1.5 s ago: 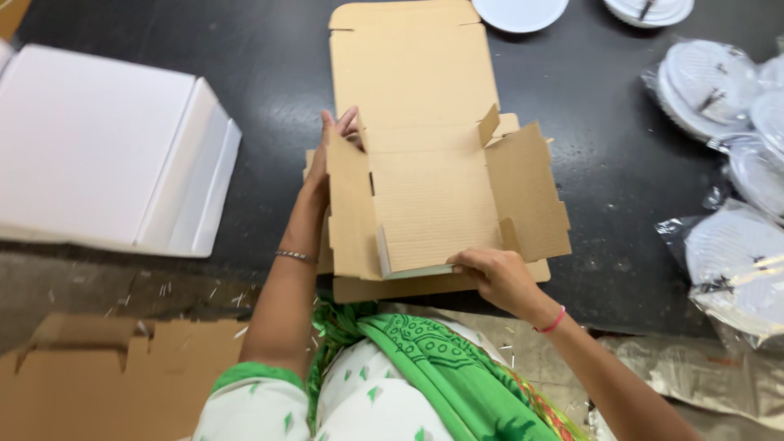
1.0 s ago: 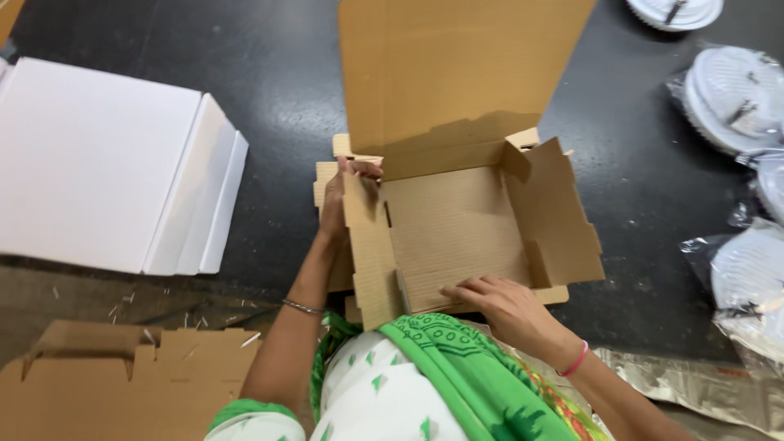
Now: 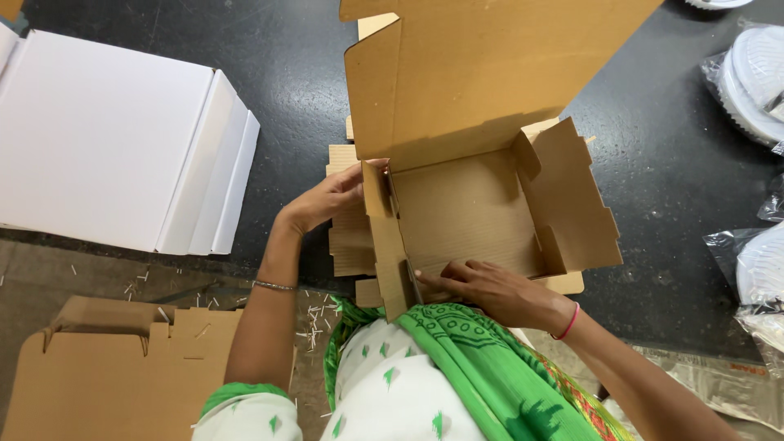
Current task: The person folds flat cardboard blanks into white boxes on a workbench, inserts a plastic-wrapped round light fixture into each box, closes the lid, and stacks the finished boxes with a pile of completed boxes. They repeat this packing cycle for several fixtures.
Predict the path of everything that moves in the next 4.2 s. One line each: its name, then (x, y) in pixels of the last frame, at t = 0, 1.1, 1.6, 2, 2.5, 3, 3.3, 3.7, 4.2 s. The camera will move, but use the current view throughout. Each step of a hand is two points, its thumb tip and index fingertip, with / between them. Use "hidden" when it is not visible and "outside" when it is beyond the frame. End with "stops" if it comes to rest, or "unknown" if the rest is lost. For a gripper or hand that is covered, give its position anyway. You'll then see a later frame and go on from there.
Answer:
white and brown folding cardboard box: (463, 214) (477, 216) (478, 209) (510, 183) (512, 183) (475, 176) (476, 171) (482, 163) (472, 149)
left hand: (370, 190)/(385, 163) (425, 198)/(392, 165) (402, 184)/(378, 155) (487, 287)/(479, 267) (486, 252)/(467, 240) (440, 222)/(441, 206) (419, 212)/(428, 211) (497, 269)/(474, 227) (480, 221)/(465, 211)
right hand: (463, 308)/(421, 271) (455, 307)/(444, 289) (452, 299)/(469, 258) (527, 268)/(515, 245) (507, 261)/(519, 255) (617, 224)/(595, 192) (573, 230)/(561, 218) (572, 237)/(547, 209) (567, 205)/(538, 198)

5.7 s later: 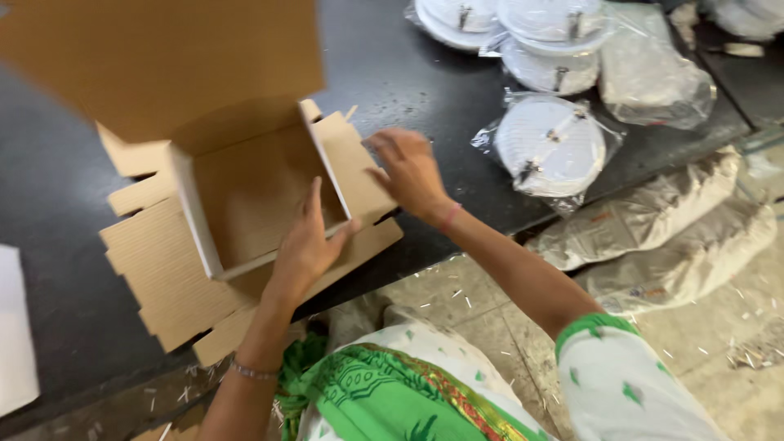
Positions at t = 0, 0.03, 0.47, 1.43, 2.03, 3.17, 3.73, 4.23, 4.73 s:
white and brown folding cardboard box: (260, 190) (256, 191) (255, 194) (255, 191) (256, 191) (255, 176) (211, 95) (206, 85) (200, 87)
plastic-wrapped round white light fixture: (551, 145) (551, 145) (549, 142) (251, 199) (249, 199) hidden hidden hidden hidden
left hand: (351, 220)/(314, 180) (351, 226)/(317, 186) (314, 238)/(328, 220) (145, 210)/(92, 192) (146, 109)/(92, 75) (188, 238)/(139, 190) (77, 84)/(60, 60) (48, 25)/(48, 14) (71, 67)/(46, 42)
right hand: (368, 170)/(370, 139) (389, 166)/(395, 133) (512, 188)/(519, 157) (299, 191)/(280, 169) (289, 67)/(289, 40) (344, 168)/(327, 135) (300, 26)/(283, 1) outside (284, 20)/outside

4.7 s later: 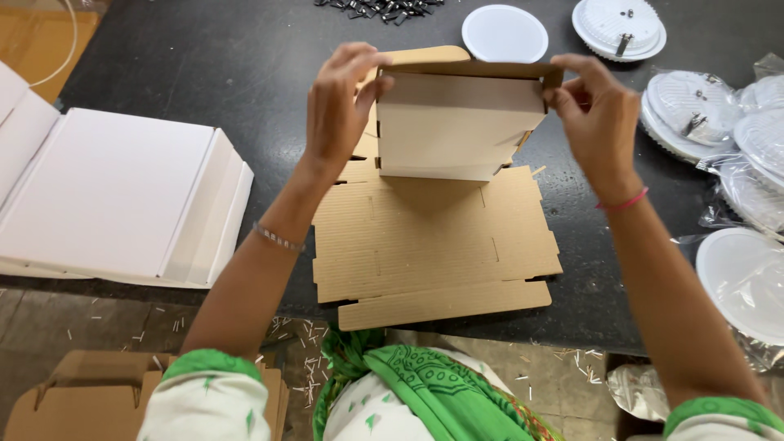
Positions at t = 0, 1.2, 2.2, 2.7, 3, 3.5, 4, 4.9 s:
white and brown folding cardboard box: (456, 120) (452, 125) (452, 220) (400, 227) (394, 217) (147, 167) (139, 172) (139, 172)
white and brown folding cardboard box: (435, 227) (435, 227) (435, 227) (435, 227) (435, 227) (435, 227) (435, 227) (417, 228)
left hand: (388, 80)/(386, 59) (354, 135)/(386, 79) (336, 237)/(346, 236) (289, 230)/(302, 228) (269, 227)/(281, 228) (329, 269)/(332, 264) (193, 261)/(107, 263) (378, 264)/(343, 226)
right hand: (554, 93)/(556, 65) (515, 142)/(535, 139) (511, 210)/(493, 211) (460, 217)/(444, 192) (455, 201)/(439, 195) (234, 191)/(260, 151) (178, 199)/(223, 122) (462, 283)/(460, 247)

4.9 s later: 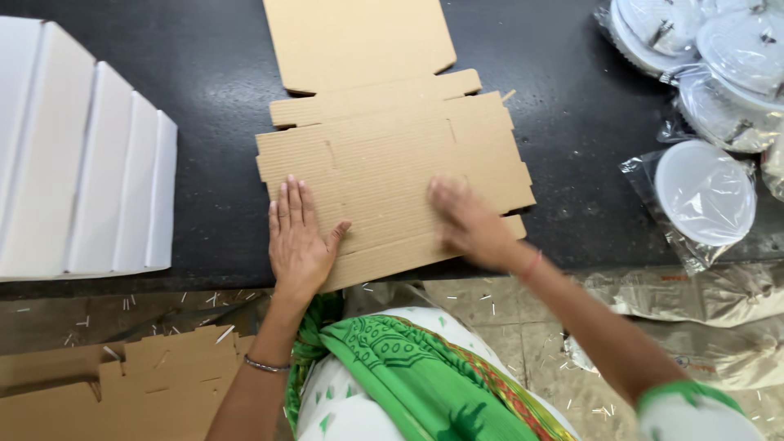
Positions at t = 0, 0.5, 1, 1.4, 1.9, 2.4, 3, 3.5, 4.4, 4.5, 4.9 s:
white and brown folding cardboard box: (394, 178) (408, 177) (422, 176) (423, 171) (429, 176) (416, 175) (408, 178) (404, 176) (414, 175) (407, 178) (402, 177)
left hand: (350, 221)/(304, 181) (439, 261)/(428, 240) (311, 211)/(282, 202) (284, 241)/(298, 227) (382, 239)/(359, 206) (374, 175)/(355, 164) (348, 126)/(337, 92) (358, 94)/(355, 102) (370, 306)/(350, 283) (417, 302)/(397, 270) (423, 260)/(394, 224)
right hand: (442, 229)/(436, 191) (545, 194)/(544, 181) (537, 188)/(537, 169) (551, 190)/(534, 176) (484, 207)/(489, 174) (470, 156)/(454, 150) (445, 121)/(463, 89) (439, 94)/(437, 98) (517, 259)/(503, 248) (454, 294)/(460, 257) (429, 313)/(430, 261)

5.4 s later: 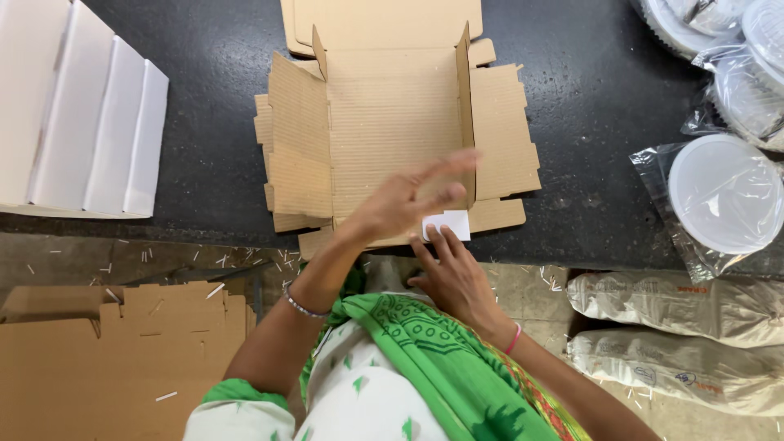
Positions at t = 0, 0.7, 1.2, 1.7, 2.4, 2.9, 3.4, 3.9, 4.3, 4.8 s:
white and brown folding cardboard box: (398, 145) (401, 153) (398, 163) (397, 177) (401, 171) (401, 166) (387, 165) (399, 140) (404, 121) (404, 117)
left hand: (451, 198)/(459, 158) (345, 239)/(345, 189) (247, 87)/(285, 82) (257, 76)/(307, 78) (269, 69)/(320, 69) (257, 93)/(310, 105) (294, 150)/(300, 116) (339, 129)/(314, 97) stops
right hand: (410, 282)/(416, 235) (420, 251)/(409, 219) (428, 245)/(420, 234) (515, 145)/(507, 135) (470, 69)/(474, 64) (442, 156)/(442, 141) (400, 246)/(366, 222) (418, 216)/(378, 209) (427, 203)/(401, 202) (421, 199)/(382, 186)

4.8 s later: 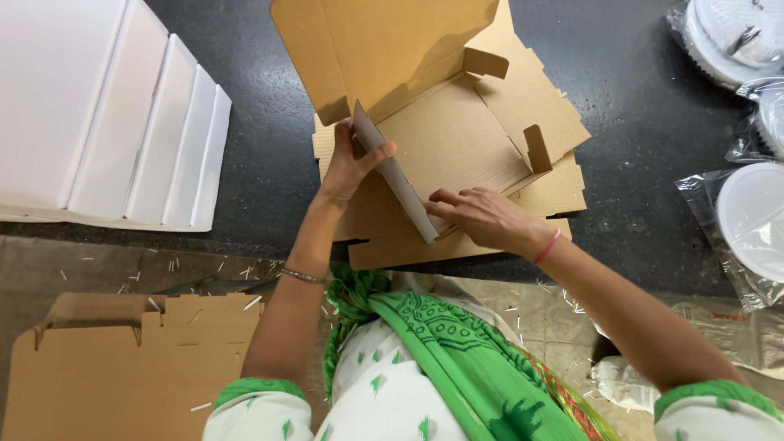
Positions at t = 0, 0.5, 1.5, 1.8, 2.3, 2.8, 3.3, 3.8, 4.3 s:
white and brown folding cardboard box: (451, 141) (451, 142) (457, 152) (456, 149) (467, 143) (473, 129) (465, 135) (463, 131) (436, 141)
left hand: (394, 147)/(365, 118) (402, 143)/(367, 119) (407, 146)/(363, 119) (408, 145)/(354, 113) (410, 181)/(379, 154) (424, 198)/(456, 169) (440, 201)/(434, 181) (443, 202)/(421, 182) (346, 126)/(373, 103)
right hand: (467, 220)/(429, 207) (460, 220)/(446, 215) (441, 246)/(447, 217) (442, 248)/(463, 195) (437, 233)/(451, 182) (460, 151)/(466, 154) (458, 213)/(467, 198) (450, 206)/(470, 201) (434, 213)/(440, 199)

